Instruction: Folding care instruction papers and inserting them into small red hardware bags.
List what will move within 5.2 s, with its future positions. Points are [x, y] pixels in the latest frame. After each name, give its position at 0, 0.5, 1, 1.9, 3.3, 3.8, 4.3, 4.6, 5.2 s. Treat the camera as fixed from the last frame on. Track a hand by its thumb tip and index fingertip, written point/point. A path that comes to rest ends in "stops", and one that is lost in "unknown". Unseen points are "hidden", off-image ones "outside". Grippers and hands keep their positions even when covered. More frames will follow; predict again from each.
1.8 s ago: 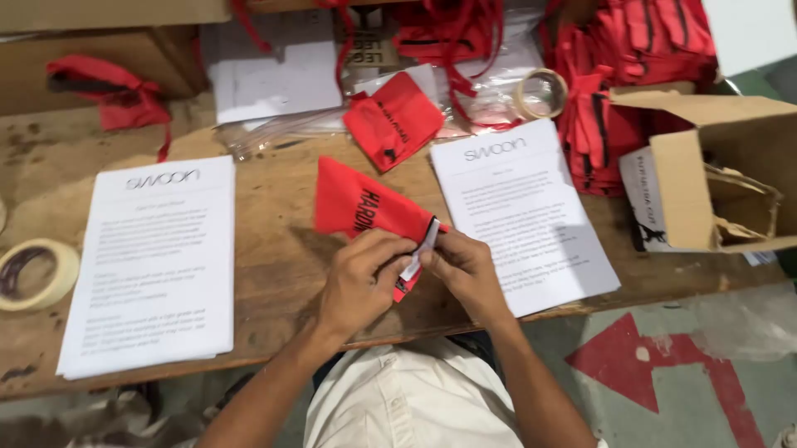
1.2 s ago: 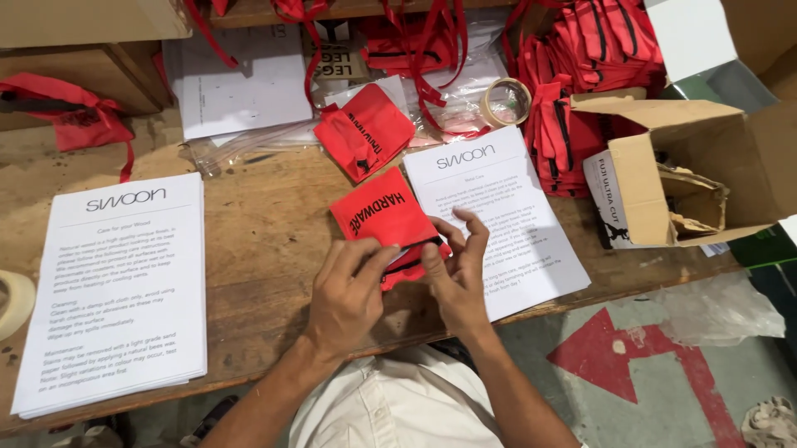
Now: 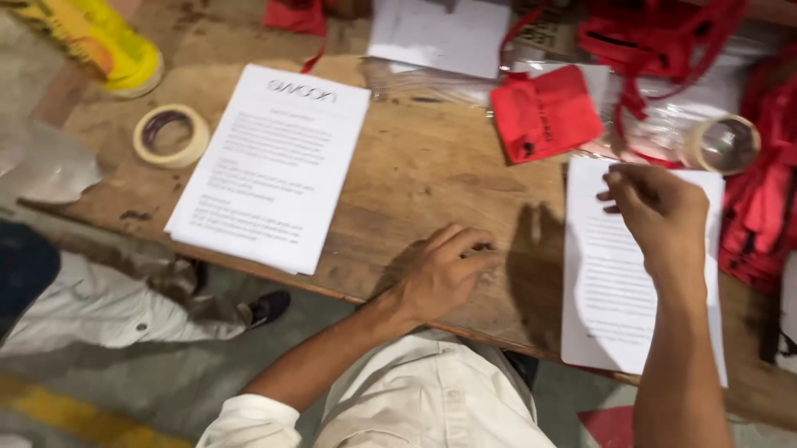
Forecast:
red hardware zip pouch: [545, 113] [517, 75] [452, 159] [469, 178] [479, 177] [471, 173] [472, 174] [474, 170] [499, 174]
left hand: [476, 268]/[496, 259] [437, 270]/[455, 258] [441, 228]/[447, 198] [491, 229]/[486, 219] [446, 201]/[435, 187] [489, 249]/[484, 237] [481, 238]/[478, 231] [479, 235]/[472, 231] [369, 228]/[354, 202]
right hand: [615, 176]/[612, 170] [519, 118]/[523, 110] [467, 235]/[460, 217] [507, 223]/[505, 203] [508, 219]/[521, 191] [508, 248]/[508, 235] [490, 252]/[496, 219] [499, 247]/[499, 228] [539, 265]/[546, 244]

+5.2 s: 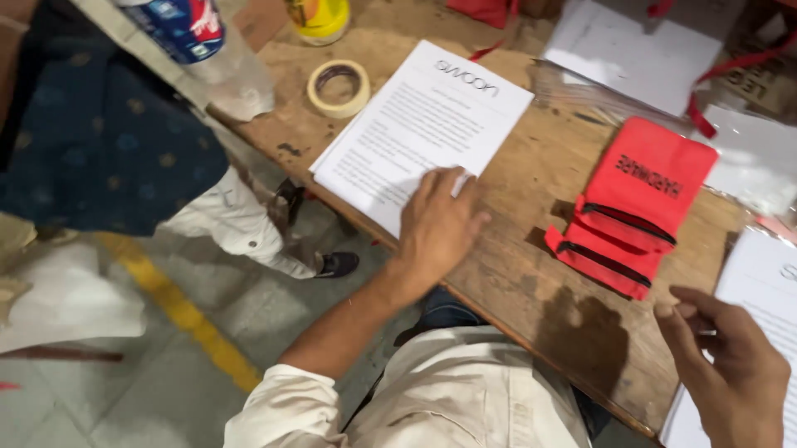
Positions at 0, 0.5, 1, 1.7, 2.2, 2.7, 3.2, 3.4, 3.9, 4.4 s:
metal care instruction sheet: [760, 292] [760, 292] [760, 292] [760, 292] [760, 292] [760, 292] [760, 292] [760, 292] [760, 292] outside
left hand: [491, 217]/[485, 188] [466, 215]/[449, 194] [421, 188]/[414, 170] [374, 192]/[368, 179] [428, 210]/[430, 196] [429, 210]/[422, 198] [434, 232]/[424, 203] [420, 210]/[415, 199] stops
right hand: [662, 313]/[676, 294] [645, 330]/[649, 314] [640, 403]/[660, 316] [460, 237]/[429, 198] [483, 208]/[477, 191] [472, 225]/[469, 211] [466, 211]/[439, 194] [457, 200]/[456, 183] outside/[771, 404] outside/[753, 429]

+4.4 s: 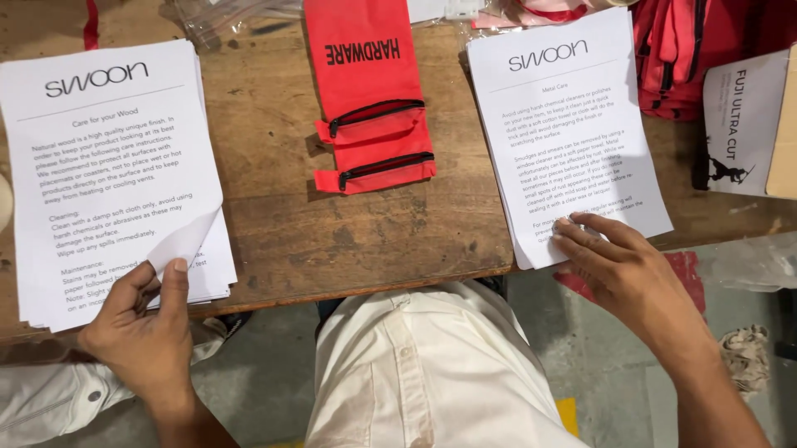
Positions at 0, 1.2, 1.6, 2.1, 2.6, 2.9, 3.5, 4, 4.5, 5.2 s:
wood care instruction sheet: [110, 180] [270, 120] [413, 165] [435, 181] [426, 136] [387, 41] [498, 151] [426, 183] [412, 181] [405, 162]
metal care instruction sheet: [567, 137] [442, 166] [345, 45] [345, 88] [435, 266] hidden hidden hidden hidden hidden
left hand: [175, 266]/[161, 263] [369, 223]/[368, 200] [458, 270]/[463, 253] [390, 168]/[334, 113] [378, 134]/[377, 116] [340, 145]/[335, 110] [297, 178]/[275, 154] [260, 241]/[245, 236] [288, 268]/[259, 240] [282, 220]/[249, 182]
right hand: [583, 278]/[555, 235] [410, 271]/[391, 253] [484, 289]/[491, 277] [477, 253]/[513, 199] [483, 228]/[540, 174] [503, 190]/[526, 141] [545, 168]/[565, 141] [506, 182]/[515, 160] [494, 205]/[502, 177] [512, 160]/[543, 121]

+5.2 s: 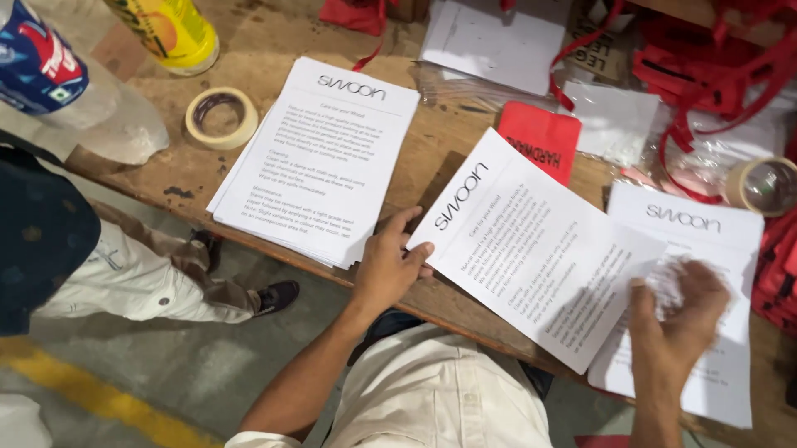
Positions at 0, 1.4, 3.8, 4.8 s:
wood care instruction sheet: [536, 249] [492, 235] hidden hidden
media unit assembly instruction sheet: hidden [488, 4] [496, 232] [490, 317]
left hand: [431, 245]/[419, 208] [421, 244]/[415, 204] [435, 246]/[430, 213] [473, 306]/[477, 308]
right hand: [640, 286]/[681, 266] [503, 24]/[506, 19] unknown

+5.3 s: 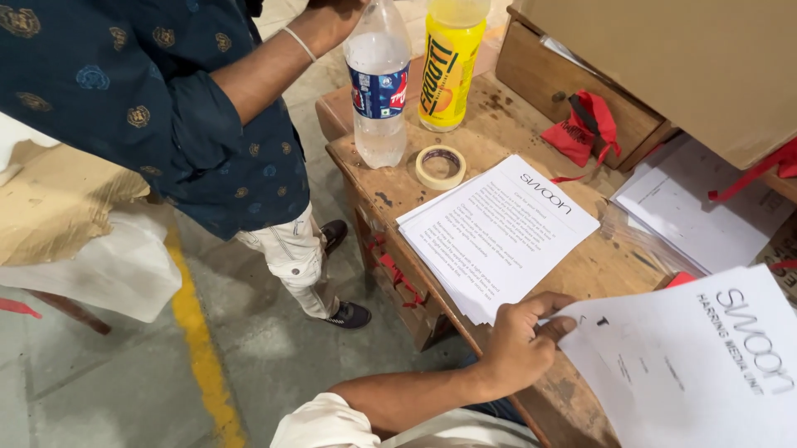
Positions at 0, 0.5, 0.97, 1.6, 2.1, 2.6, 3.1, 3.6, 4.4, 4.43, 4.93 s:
media unit assembly instruction sheet: [691, 367] [704, 412] [711, 447] outside outside [707, 425] [642, 380] [638, 380] [627, 395] [626, 394] [625, 400]
left hand: [576, 326]/[583, 315] [567, 353]/[575, 327] [556, 330]/[563, 316] [583, 349]/[580, 331] [609, 342]/[605, 327] [613, 348]/[617, 360] [605, 336]/[619, 356] [606, 334]/[620, 357] [610, 350]/[601, 346] [612, 351]/[605, 337] [598, 363]/[632, 330]

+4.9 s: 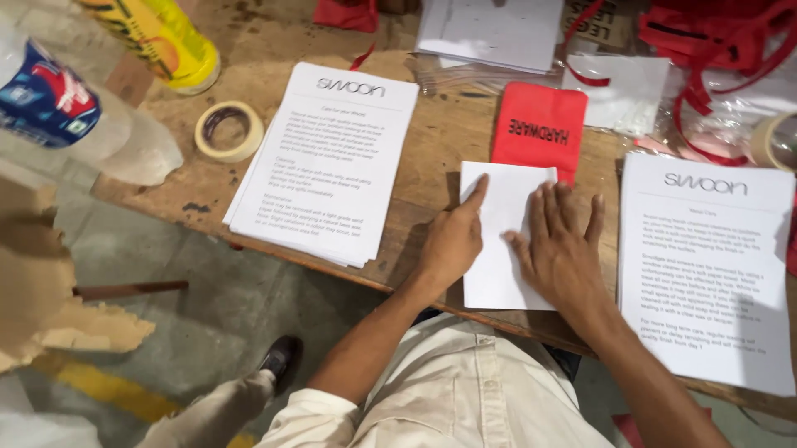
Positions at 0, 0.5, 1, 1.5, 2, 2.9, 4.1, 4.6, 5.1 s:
media unit assembly instruction sheet: [509, 234] [511, 235] [514, 241] [498, 173] [488, 181] [477, 180] [477, 182] [504, 202] [552, 249]
left hand: [475, 218]/[483, 171] [475, 215]/[472, 174] [482, 214]/[490, 176] [483, 175]/[495, 142] [462, 207]/[469, 197] [467, 240]/[467, 228] [474, 245]/[481, 233] [473, 221]/[483, 220] [515, 232]/[508, 233]
right hand: [509, 235]/[544, 194] [534, 311]/[557, 269] [532, 214]/[559, 183] unknown

